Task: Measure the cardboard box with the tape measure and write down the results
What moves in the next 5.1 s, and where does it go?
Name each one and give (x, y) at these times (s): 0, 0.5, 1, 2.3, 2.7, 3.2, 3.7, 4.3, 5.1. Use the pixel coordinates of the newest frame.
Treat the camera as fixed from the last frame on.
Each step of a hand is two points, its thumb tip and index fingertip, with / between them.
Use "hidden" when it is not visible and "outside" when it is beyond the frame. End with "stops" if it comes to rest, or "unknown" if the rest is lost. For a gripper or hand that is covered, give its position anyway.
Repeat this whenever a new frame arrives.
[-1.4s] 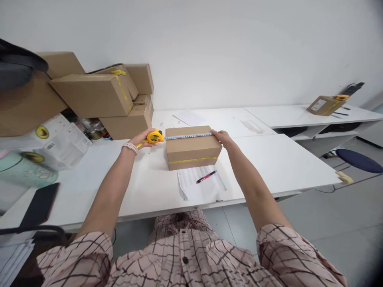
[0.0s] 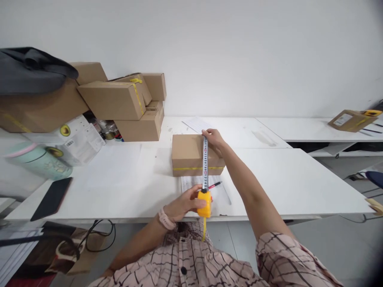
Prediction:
yellow tape measure: (204, 203) (208, 186) (212, 188) (182, 152) (200, 180) (203, 188) (202, 186) (201, 186) (187, 200)
cardboard box with yellow tape stripe: (196, 154) (196, 154) (196, 154) (199, 140) (198, 138) (198, 138) (197, 138) (197, 138) (198, 150)
left hand: (206, 201)/(208, 189) (210, 180)/(211, 180) (215, 179)/(215, 178) (184, 153)/(182, 144) (203, 181)/(200, 173) (208, 191)/(205, 182) (206, 187)/(201, 179) (204, 187)/(202, 178) (191, 209)/(189, 191)

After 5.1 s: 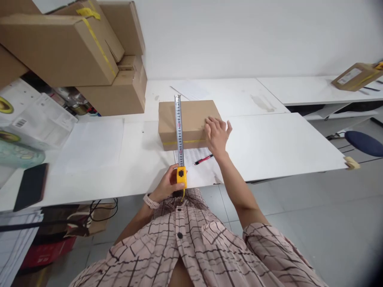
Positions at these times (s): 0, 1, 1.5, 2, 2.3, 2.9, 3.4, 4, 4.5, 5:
yellow tape measure: (181, 177) (179, 166) (184, 157) stops
red and black pen: (203, 159) (202, 159) (208, 165) (228, 165) (233, 167) (237, 168) (213, 168) (210, 164) stops
left hand: (186, 186)/(182, 167) (184, 176)/(178, 155) (184, 163)/(186, 152) (185, 182)/(191, 178) (197, 191)/(197, 178) (198, 188)/(199, 176) stops
right hand: (210, 124)/(205, 120) (206, 155)/(204, 156) (207, 163)/(208, 161) (228, 164)/(225, 160) (233, 165)/(231, 169) (233, 168)/(222, 165) (196, 160)/(199, 166) stops

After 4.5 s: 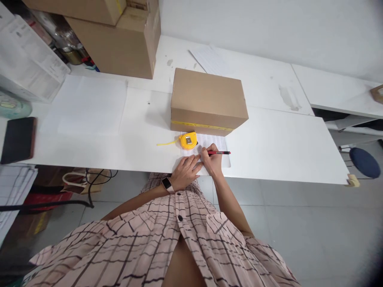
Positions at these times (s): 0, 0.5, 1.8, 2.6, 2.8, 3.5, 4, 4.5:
left hand: (199, 175)/(202, 162) (199, 175)/(202, 162) (199, 175)/(202, 163) (199, 175)/(202, 163) (199, 175)/(202, 163) (200, 173)/(201, 164) (200, 174)/(201, 164) (193, 155)/(191, 148)
right hand: (204, 148)/(208, 155) (203, 147)/(207, 154) (203, 148)/(208, 154) (205, 148)/(208, 154) (205, 147)/(209, 153) (206, 147)/(209, 153) (205, 148)/(209, 153) (223, 153)/(220, 147)

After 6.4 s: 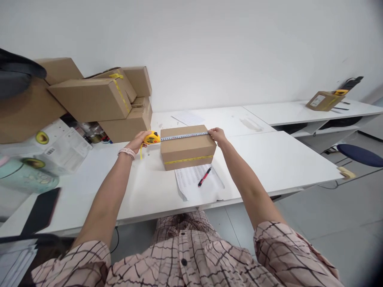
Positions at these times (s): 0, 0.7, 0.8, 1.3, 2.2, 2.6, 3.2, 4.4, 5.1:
yellow tape measure: (152, 139) (147, 140) (147, 140) (164, 170) (201, 172) (202, 170) (165, 159) (193, 178) (194, 177)
cardboard box with yellow tape stripe: (187, 147) (187, 147) (187, 147) (187, 147) (187, 147) (187, 147) (189, 145) (184, 133) (184, 135)
left hand: (152, 132)/(151, 134) (147, 133)/(148, 136) (147, 133)/(148, 137) (169, 168)/(171, 163) (202, 160)/(202, 165) (204, 161)/(202, 165) (168, 156)/(164, 153) (198, 177)/(194, 172) (198, 179)/(193, 171)

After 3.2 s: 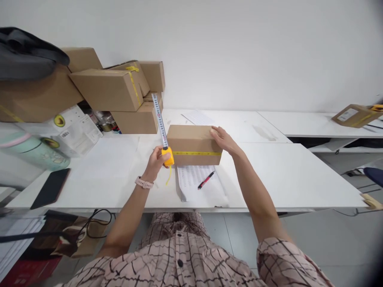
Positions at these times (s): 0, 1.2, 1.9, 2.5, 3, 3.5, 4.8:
yellow tape measure: (168, 156) (194, 179) (194, 178) (184, 197) (188, 200) (190, 199) (182, 175)
cardboard box with yellow tape stripe: (194, 145) (190, 133) (190, 135) (192, 146) stops
left hand: (171, 154)/(168, 149) (198, 179)/(195, 173) (198, 182)/(195, 172) (187, 204)/(186, 187) (191, 214)/(192, 191) (192, 212)/(187, 185) (199, 208)/(203, 197)
right hand: (210, 130)/(210, 129) (197, 114)/(203, 124) (197, 114)/(203, 124) (196, 147)/(203, 142) (226, 137)/(221, 138) (202, 177)/(200, 179) (214, 176)/(207, 176)

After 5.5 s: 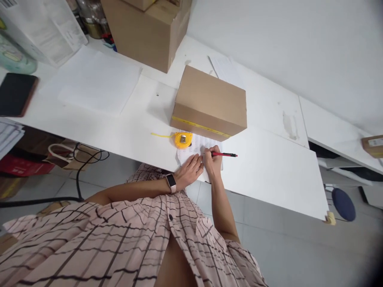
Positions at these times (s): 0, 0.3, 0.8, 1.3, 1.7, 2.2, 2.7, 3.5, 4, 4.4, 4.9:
red and black pen: (222, 154) (219, 154) (218, 153) (218, 154) (218, 154) (220, 154) (220, 154) (222, 154) (221, 153) (227, 157) (205, 158)
left hand: (198, 171)/(203, 165) (199, 171)/(203, 164) (200, 171)/(202, 164) (199, 171)/(202, 164) (199, 171)/(202, 164) (200, 170)/(202, 164) (200, 171)/(202, 164) (200, 171)/(203, 164) (200, 171)/(203, 164) (199, 170)/(202, 164) (184, 155)/(188, 148)
right hand: (208, 149)/(210, 154) (205, 149)/(208, 154) (204, 148)/(206, 154) (204, 148)/(206, 154) (205, 148)/(207, 154) (206, 149)/(209, 154) (206, 149)/(208, 154) (207, 149)/(210, 154) (207, 149)/(209, 154) (214, 148)/(214, 153) (218, 159)/(218, 148)

